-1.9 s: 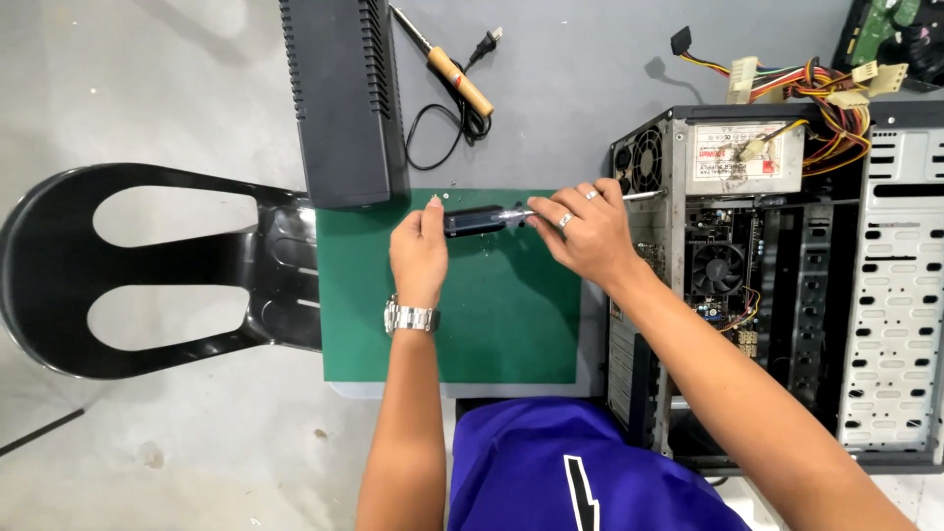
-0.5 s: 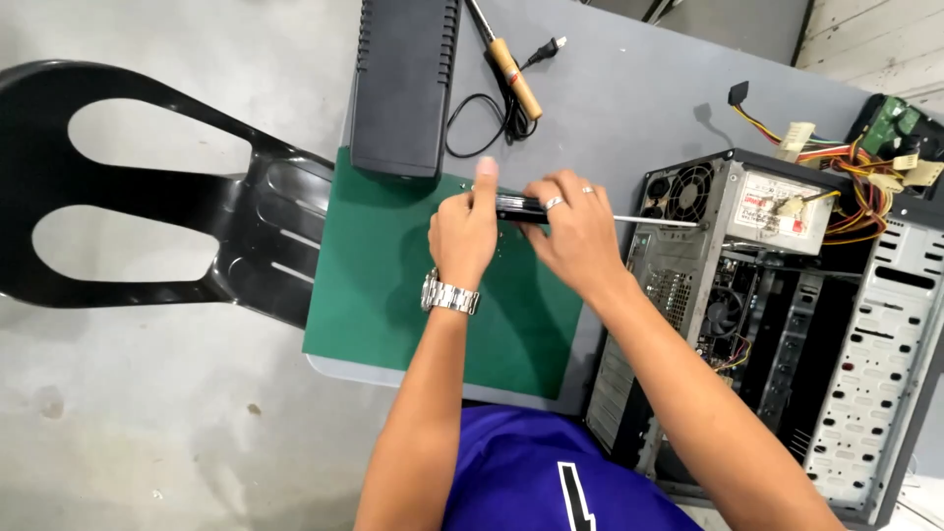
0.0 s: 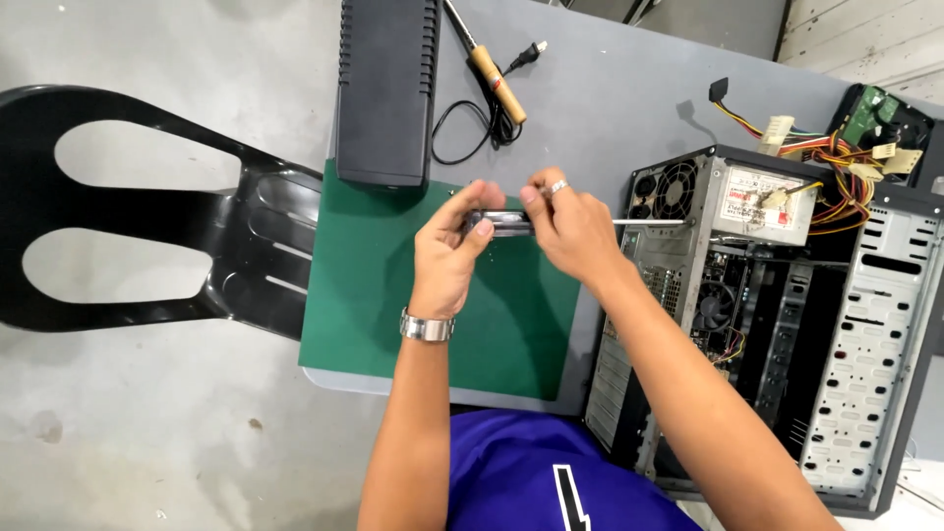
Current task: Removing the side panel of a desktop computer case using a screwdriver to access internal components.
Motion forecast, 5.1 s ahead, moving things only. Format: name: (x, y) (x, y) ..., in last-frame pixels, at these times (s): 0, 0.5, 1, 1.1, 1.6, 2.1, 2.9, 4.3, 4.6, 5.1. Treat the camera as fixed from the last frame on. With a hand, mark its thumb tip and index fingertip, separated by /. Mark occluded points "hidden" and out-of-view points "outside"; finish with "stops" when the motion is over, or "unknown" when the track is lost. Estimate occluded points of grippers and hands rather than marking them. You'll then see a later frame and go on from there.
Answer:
screwdriver with black and clear handle: (528, 223) (539, 212) (572, 179) (592, 160) (584, 174) (555, 244) (559, 253) (566, 247) (566, 264) (565, 256)
open desktop computer case: (774, 327) (774, 327) (774, 327) (774, 327) (767, 342) (774, 346) (763, 351) stops
left hand: (492, 222)/(479, 183) (497, 191)/(460, 147) (512, 150)/(502, 154) (531, 125)/(523, 99) (526, 115)/(529, 138) (478, 197)/(495, 247) (481, 210)/(480, 262) (495, 256)/(492, 224) (487, 230)/(487, 305) (510, 262)/(501, 238)
right hand: (525, 192)/(534, 192) (524, 221)/(532, 165) (701, 205)/(804, 192) (713, 207)/(821, 197) (706, 231)/(803, 199) (693, 265)/(782, 210) (690, 266)/(676, 247) (671, 255)/(662, 251) (682, 254)/(661, 245) (659, 265)/(654, 256)

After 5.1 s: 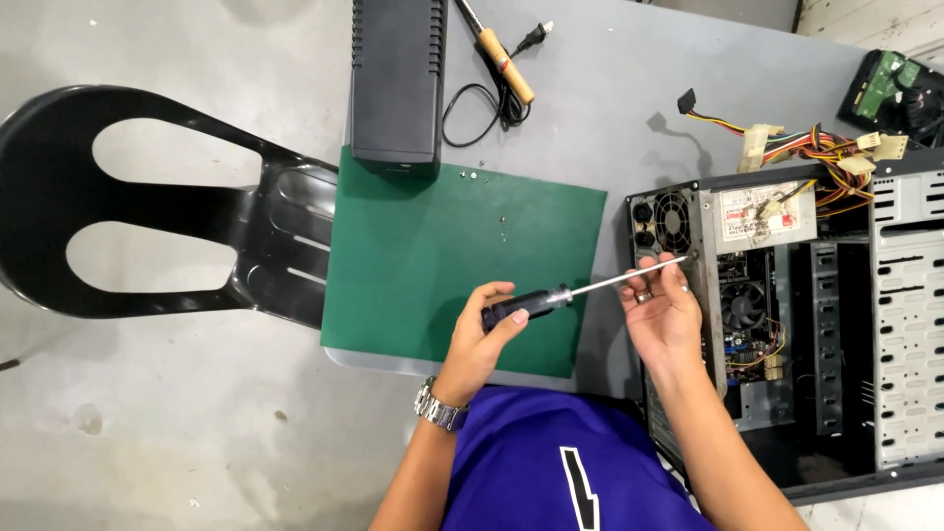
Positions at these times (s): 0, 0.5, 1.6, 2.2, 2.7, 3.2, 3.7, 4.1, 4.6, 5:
screwdriver with black and clear handle: (575, 292) (576, 290) (475, 338) (515, 291) (545, 244) (547, 240) (546, 228) stops
left hand: (525, 313)/(511, 288) (533, 318)/(516, 290) (442, 359)/(438, 361) (482, 318)/(479, 312) (497, 270)/(492, 259) (497, 259)/(494, 256) (482, 225)/(491, 257) (487, 234)/(478, 219) (488, 215)/(488, 215) (506, 238)/(499, 219)
right hand: (671, 264)/(664, 256) (665, 264)/(658, 253) (671, 245)/(666, 249) (587, 240)/(578, 237) (617, 210)/(612, 206) (620, 205)/(615, 202) stops

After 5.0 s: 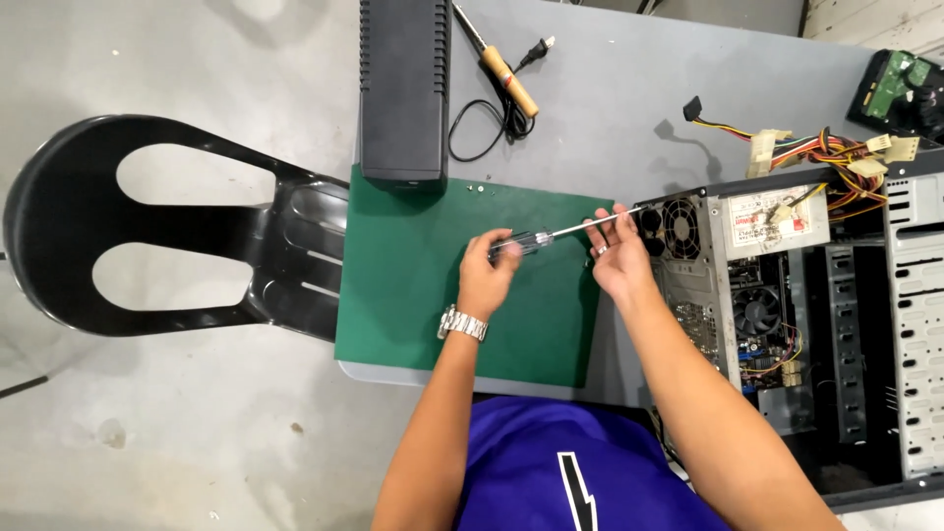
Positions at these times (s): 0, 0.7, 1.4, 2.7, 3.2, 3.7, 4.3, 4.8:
screwdriver with black and clear handle: (559, 235) (554, 231) (555, 233) (549, 232) (555, 256) (557, 249) (553, 238) (556, 235)
open desktop computer case: (808, 324) (808, 324) (819, 323) (813, 304) stops
left hand: (515, 251)/(508, 233) (498, 245)/(496, 231) (508, 239)/(508, 236) (480, 220)/(493, 267) (483, 265)/(497, 306) (494, 266)/(496, 267) (498, 253)/(493, 244) (506, 252)/(496, 235)
right hand: (624, 211)/(619, 207) (614, 216)/(612, 207) (697, 190)/(710, 162) (682, 204)/(699, 181) (590, 232)/(582, 234) (591, 228)/(590, 236) (726, 198)/(731, 187) (728, 190)/(732, 180)

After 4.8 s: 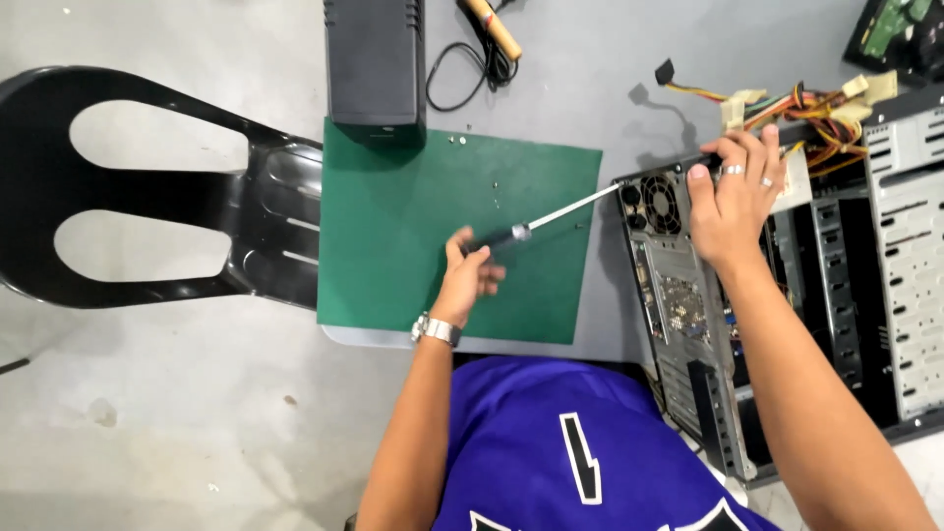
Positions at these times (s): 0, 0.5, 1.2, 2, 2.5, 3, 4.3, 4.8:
left hand: (485, 251)/(473, 233) (480, 228)/(485, 272) (477, 221)/(473, 217) (483, 245)/(492, 275) (464, 215)/(467, 234) (466, 234)/(447, 215) (465, 228)/(460, 217) (490, 237)/(472, 224)
right hand: (700, 167)/(704, 154) (698, 170)/(703, 154) (692, 173)/(703, 156) (690, 173)/(703, 157) (698, 174)/(702, 157) (679, 180)/(700, 159) (562, 196)/(553, 210) (584, 191)/(582, 202)

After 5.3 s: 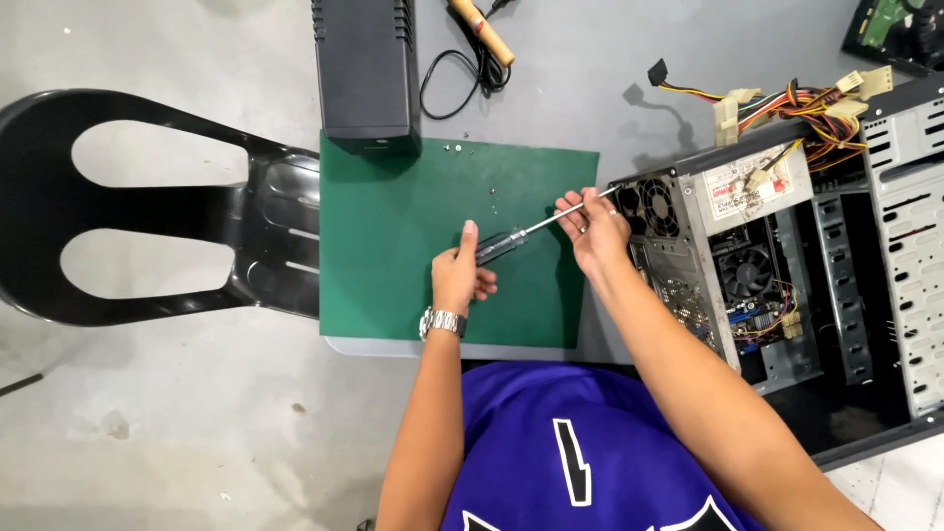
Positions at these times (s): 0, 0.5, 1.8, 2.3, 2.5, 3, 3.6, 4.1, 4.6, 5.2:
left hand: (473, 225)/(484, 256) (472, 237)/(464, 243) (483, 229)/(478, 256) (496, 241)/(473, 214) (480, 238)/(451, 221) (490, 230)/(472, 222) (506, 245)/(491, 231) (509, 259)/(489, 235) (476, 240)/(464, 223) (503, 250)/(489, 222)
right hand: (591, 190)/(585, 191) (601, 179)/(591, 188) (611, 174)/(594, 189) (599, 180)/(592, 199) (592, 194)/(588, 190) (593, 189)/(588, 189) (589, 194)/(588, 200) (589, 190)/(586, 192) (600, 182)/(591, 187) (713, 164)/(756, 107)

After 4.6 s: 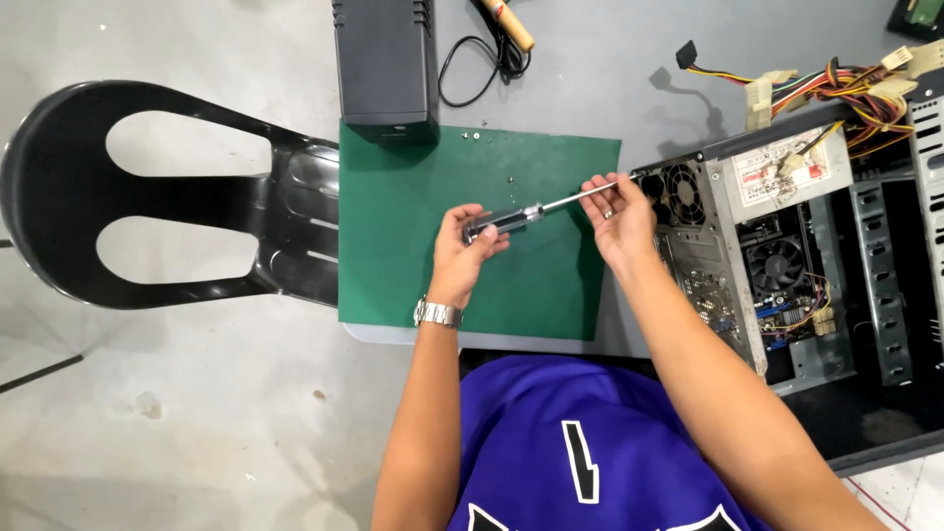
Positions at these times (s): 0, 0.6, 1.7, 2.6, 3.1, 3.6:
screwdriver with black and clear handle: (547, 208) (550, 212) (545, 221) (560, 355) stops
left hand: (491, 229)/(479, 212) (519, 239)/(505, 211) (507, 234)/(500, 223) (607, 228)/(602, 206) (627, 271)/(621, 271) (531, 240)/(524, 241)
right hand: (621, 171)/(611, 176) (739, 148)/(788, 87) (712, 147)/(737, 142) (778, 213)/(812, 182) (796, 423)/(788, 366) (786, 390)/(767, 354)

